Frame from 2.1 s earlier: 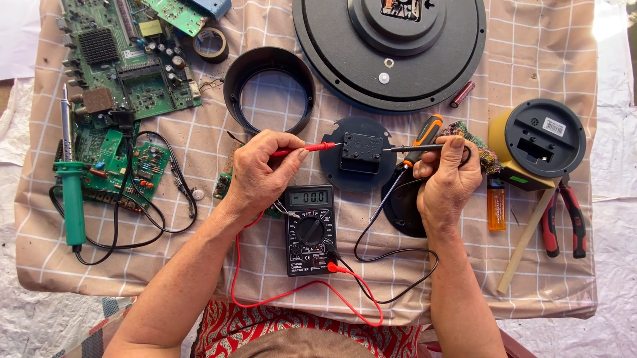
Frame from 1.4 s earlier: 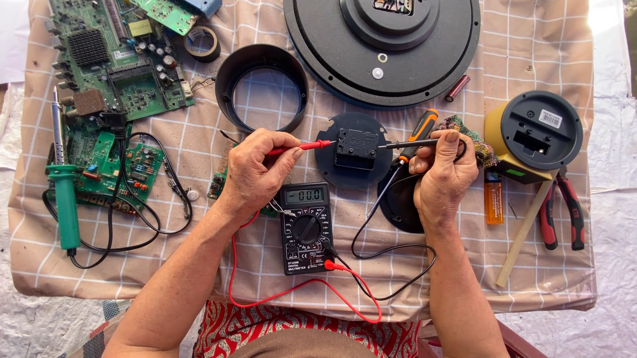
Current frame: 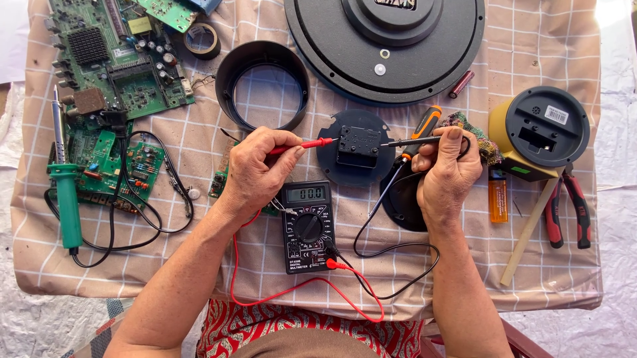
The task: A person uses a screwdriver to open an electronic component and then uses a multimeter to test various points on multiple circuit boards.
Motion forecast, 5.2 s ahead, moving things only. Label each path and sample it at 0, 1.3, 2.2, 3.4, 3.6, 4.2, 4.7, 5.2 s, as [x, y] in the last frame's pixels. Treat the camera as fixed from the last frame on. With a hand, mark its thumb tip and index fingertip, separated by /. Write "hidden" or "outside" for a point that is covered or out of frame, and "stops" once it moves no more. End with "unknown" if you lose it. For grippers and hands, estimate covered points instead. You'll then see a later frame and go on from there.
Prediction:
red multimeter probe: [303, 145] [311, 163] [313, 162] [306, 143] [307, 142] [311, 145] [312, 147] [313, 150]
black multimeter probe: [421, 141] [395, 161] [390, 159] [424, 144] [436, 141] [426, 144] stops
left hand: [300, 147]/[300, 144] [311, 163]/[313, 160] [310, 163]/[311, 161] [299, 147]/[301, 139] [299, 147]/[301, 139] [303, 149]/[306, 141] [307, 151]/[309, 142] [308, 155]/[310, 151]
right hand: [459, 128]/[438, 133] [422, 152]/[411, 154] [409, 152]/[402, 153] [459, 143]/[441, 141] [475, 140]/[456, 139] [462, 138]/[441, 141] stops

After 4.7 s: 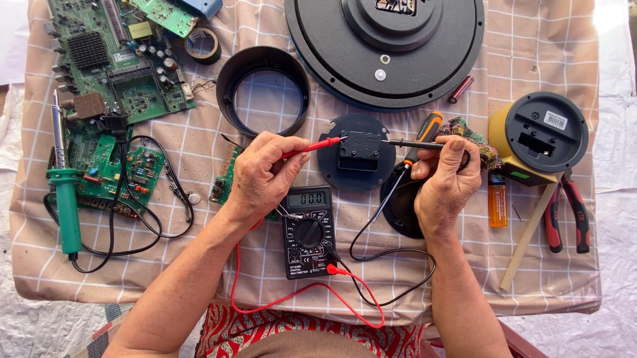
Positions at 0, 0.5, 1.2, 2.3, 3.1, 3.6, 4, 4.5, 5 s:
red multimeter probe: [311, 148] [312, 151] [299, 123] [300, 142] [305, 149] [310, 154] stops
black multimeter probe: [424, 145] [422, 144] [426, 141] [407, 154] [390, 157] [393, 159] [386, 159] stops
left hand: [306, 152]/[308, 143] [306, 156]/[308, 152] [263, 155]/[277, 124] [289, 141]/[292, 133] [288, 147]/[290, 140] [302, 155]/[304, 148] stops
right hand: [462, 141]/[441, 142] [459, 141]/[440, 141] [465, 136]/[443, 137] [443, 143]/[423, 148] [413, 147]/[401, 152] [422, 150]/[407, 153] [406, 153]/[396, 154] stops

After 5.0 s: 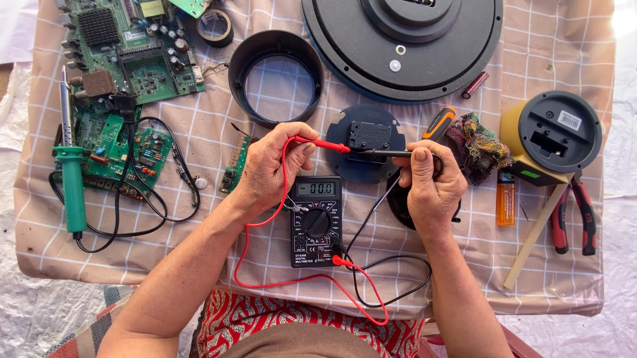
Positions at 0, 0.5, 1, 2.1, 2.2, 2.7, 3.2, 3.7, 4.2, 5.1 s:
red multimeter probe: [321, 144] [323, 143] [324, 144] [307, 126] [307, 126] [311, 130] stops
black multimeter probe: [395, 153] [396, 153] [397, 153] [438, 146] [435, 145] [432, 145] [428, 145] [422, 145] [437, 148] [429, 148]
left hand: [312, 144]/[316, 139] [313, 144]/[316, 139] [312, 144]/[316, 139] [291, 128]/[292, 122] [292, 128]/[293, 122] [297, 131]/[298, 125] [297, 133]/[299, 126] stops
right hand: [420, 147]/[408, 149] [421, 147]/[409, 149] [420, 147]/[409, 149] [481, 141]/[458, 143] [478, 141]/[455, 143] [470, 140]/[449, 142] [472, 140]/[449, 142] [461, 141]/[440, 143] [482, 141]/[459, 145] [469, 140]/[449, 143]

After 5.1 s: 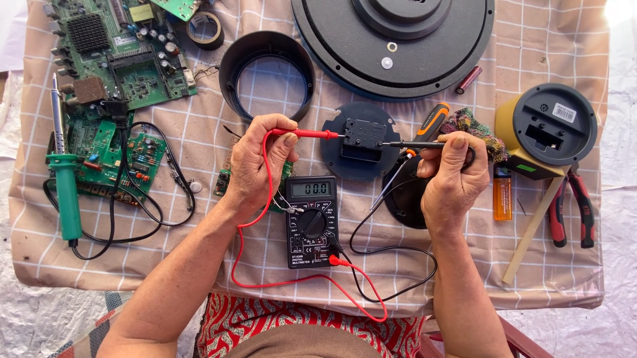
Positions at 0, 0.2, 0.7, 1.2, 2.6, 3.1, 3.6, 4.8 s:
right hand: [462, 137]/[443, 140] [461, 137]/[442, 140] [458, 137]/[442, 139] [445, 138]/[441, 139] stops

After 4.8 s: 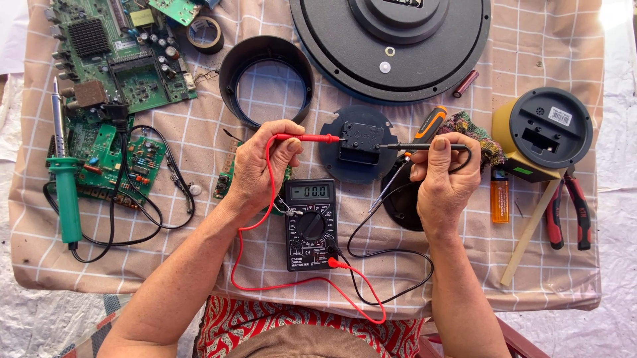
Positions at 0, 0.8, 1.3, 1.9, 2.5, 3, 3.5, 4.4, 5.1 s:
left hand: [296, 139]/[301, 133] [289, 135]/[293, 129] [298, 141]/[301, 133] [296, 140]/[299, 132] [295, 139]/[300, 133] [296, 139]/[300, 133] [284, 134]/[288, 128] [291, 138]/[295, 132] [290, 139]/[293, 131]
right hand: [442, 139]/[439, 143] [457, 139]/[450, 145] [437, 138]/[433, 145] [444, 138]/[438, 145] [443, 138]/[437, 145] [441, 140]/[437, 146] [451, 141]/[444, 147] [441, 140]/[435, 147] [452, 143]/[444, 149]

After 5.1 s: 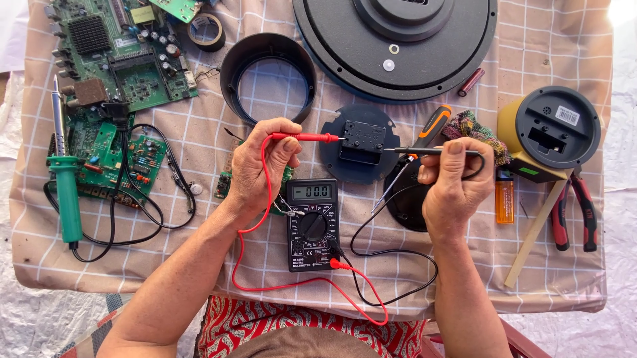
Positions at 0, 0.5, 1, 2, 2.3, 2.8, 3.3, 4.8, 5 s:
red multimeter probe: [309, 137] [314, 141] [319, 149] [325, 154] [325, 154] [326, 154] [325, 155] [313, 140] [312, 140]
black multimeter probe: [427, 151] [407, 155] [408, 156] [400, 157] [400, 157] [400, 156] stops
left hand: [293, 138]/[295, 129] [300, 142]/[305, 135] [310, 151]/[313, 143] [317, 152]/[320, 147] [316, 153]/[320, 148] [317, 153]/[320, 148] [316, 154]/[320, 147] [299, 141]/[304, 134] [298, 140]/[303, 134]
right hand: [457, 142]/[448, 149] [422, 145]/[418, 150] [427, 148]/[422, 152] [414, 149]/[412, 150] [414, 149]/[412, 150] [414, 148]/[412, 150] [413, 148]/[411, 150] [420, 150]/[416, 150] [420, 150]/[416, 149]

